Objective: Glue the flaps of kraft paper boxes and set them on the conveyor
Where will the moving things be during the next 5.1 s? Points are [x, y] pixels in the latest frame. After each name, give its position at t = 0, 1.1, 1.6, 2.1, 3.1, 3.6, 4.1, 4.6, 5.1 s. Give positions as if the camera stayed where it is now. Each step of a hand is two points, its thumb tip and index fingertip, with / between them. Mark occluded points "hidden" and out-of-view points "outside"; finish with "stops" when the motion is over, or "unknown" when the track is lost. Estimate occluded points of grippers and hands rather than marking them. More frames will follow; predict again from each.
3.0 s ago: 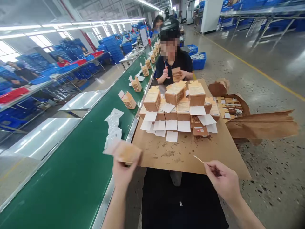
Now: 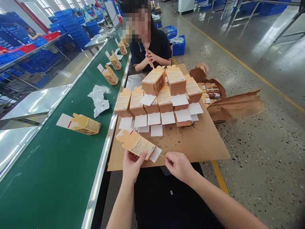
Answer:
thin glue swab: [163, 156] [183, 146] [195, 141] [201, 126] [165, 158] [173, 151] [185, 149] [186, 144] [202, 145]
kraft paper box: [137, 144] [60, 166] [81, 109] stops
kraft paper box: [123, 102] [123, 102] [123, 102] [100, 115] [141, 142] [146, 147] [112, 153] [71, 151] [72, 137]
left hand: [145, 152]/[136, 146] [81, 162]/[65, 165] [104, 106]/[103, 108] [103, 121]/[107, 119] [149, 146]/[140, 143] [154, 153]/[140, 147] [126, 152]/[106, 156] [92, 148]/[69, 156] [82, 140]/[66, 145]
right hand: [168, 159]/[169, 166] [188, 149]/[189, 156] [197, 144]/[199, 150] [205, 130]/[206, 135] [169, 161]/[170, 168] [177, 154]/[179, 162] [188, 151]/[189, 159] [188, 147]/[190, 153] [206, 150]/[205, 154]

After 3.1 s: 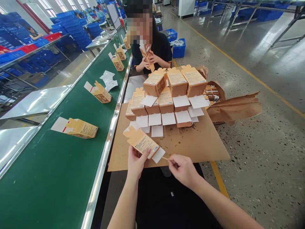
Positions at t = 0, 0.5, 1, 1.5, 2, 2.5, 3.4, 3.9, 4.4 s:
thin glue swab: [165, 158] [174, 152] [185, 150] [186, 146] [202, 146] [198, 148] [182, 151] [186, 150] [187, 150]
kraft paper box: [142, 142] [147, 147] [114, 152] [75, 150] [100, 90] stops
kraft paper box: hidden hidden hidden hidden [125, 101] [119, 102] [145, 146] [158, 149] [127, 154]
left hand: [149, 147]/[141, 143] [155, 153]/[141, 148] [127, 152]/[106, 156] [92, 148]/[69, 155] [83, 139]/[67, 144] [114, 107]/[117, 108] [119, 147]/[127, 139] [165, 167]/[156, 146] [114, 164]/[118, 147]
right hand: [169, 162]/[170, 169] [178, 155]/[179, 163] [188, 152]/[189, 160] [189, 148]/[190, 154] [206, 151]/[205, 155] [202, 151]/[201, 156] [187, 153]/[188, 160] [191, 152]/[191, 157] [192, 153]/[191, 156]

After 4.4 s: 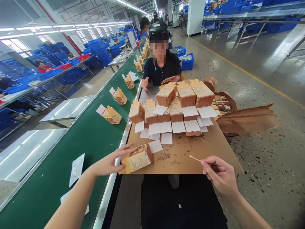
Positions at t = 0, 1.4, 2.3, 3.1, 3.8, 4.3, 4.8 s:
thin glue swab: [196, 159] [170, 162] [183, 162] [190, 177] [184, 166] [200, 170] [198, 135]
kraft paper box: [137, 159] [141, 151] hidden [93, 169] [98, 141] stops
kraft paper box: hidden hidden [136, 111] [136, 111] [136, 111] [132, 120] [126, 133]
left hand: [125, 167]/[129, 151] [152, 158]/[143, 149] unknown
right hand: [201, 162]/[200, 166] [177, 165]/[177, 174] [188, 165]/[191, 174] [196, 178]/[198, 182] [189, 168]/[192, 175] [208, 170]/[206, 176] [201, 137]/[199, 142]

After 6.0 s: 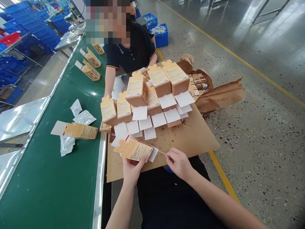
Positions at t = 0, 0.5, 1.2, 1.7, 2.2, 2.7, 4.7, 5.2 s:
thin glue swab: [162, 153] [170, 152] [178, 145] [180, 144] [199, 135] [182, 122] [176, 153] [179, 148]
kraft paper box: [136, 150] [144, 153] [72, 180] [69, 168] [82, 89] stops
kraft paper box: [109, 110] [109, 110] [109, 110] [109, 110] [109, 110] [88, 136] [76, 177] [72, 130]
left hand: [146, 155]/[133, 148] [154, 158]/[143, 152] [99, 170]/[81, 177] [96, 161]/[78, 167] [100, 123]/[102, 123] [99, 141]/[98, 131] [104, 163]/[73, 168] unknown
right hand: [167, 155]/[167, 163] [175, 154]/[174, 160] [182, 146]/[183, 151] [183, 145]/[185, 150] [202, 137]/[202, 142] [186, 123]/[185, 128] [183, 156]/[180, 161] [184, 150]/[182, 155]

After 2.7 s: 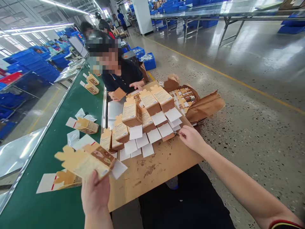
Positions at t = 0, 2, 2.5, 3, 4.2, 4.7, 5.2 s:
thin glue swab: [177, 134] [177, 167] [177, 161] [180, 159] [168, 167] [175, 166] [177, 159]
kraft paper box: [88, 162] [76, 208] [74, 158] stops
kraft paper box: hidden [104, 147] [104, 147] [103, 145] hidden [107, 191] [67, 149]
left hand: [98, 165]/[97, 156] [103, 190]/[69, 203] unknown
right hand: [181, 134]/[181, 139] [183, 168]/[181, 174] [183, 162]/[182, 167] [185, 160]/[186, 167] [174, 168]/[174, 176] [181, 168]/[182, 176] [182, 161]/[183, 167]

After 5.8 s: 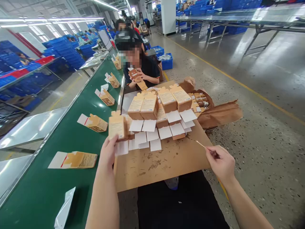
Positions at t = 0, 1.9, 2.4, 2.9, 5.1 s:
thin glue swab: [201, 144] [176, 164] [179, 161] [194, 136] [174, 163]
kraft paper box: [117, 126] [130, 167] [91, 135] stops
kraft paper box: hidden [118, 126] [118, 126] [117, 125] [144, 161]
left hand: [119, 134]/[119, 134] [139, 170]/[122, 171] [96, 192]/[65, 207] [120, 129]/[116, 132] [152, 166]/[138, 160]
right hand: [204, 147]/[202, 152] [183, 167]/[182, 174] [184, 165]/[184, 170] [199, 138]/[198, 143] [179, 165]/[178, 171]

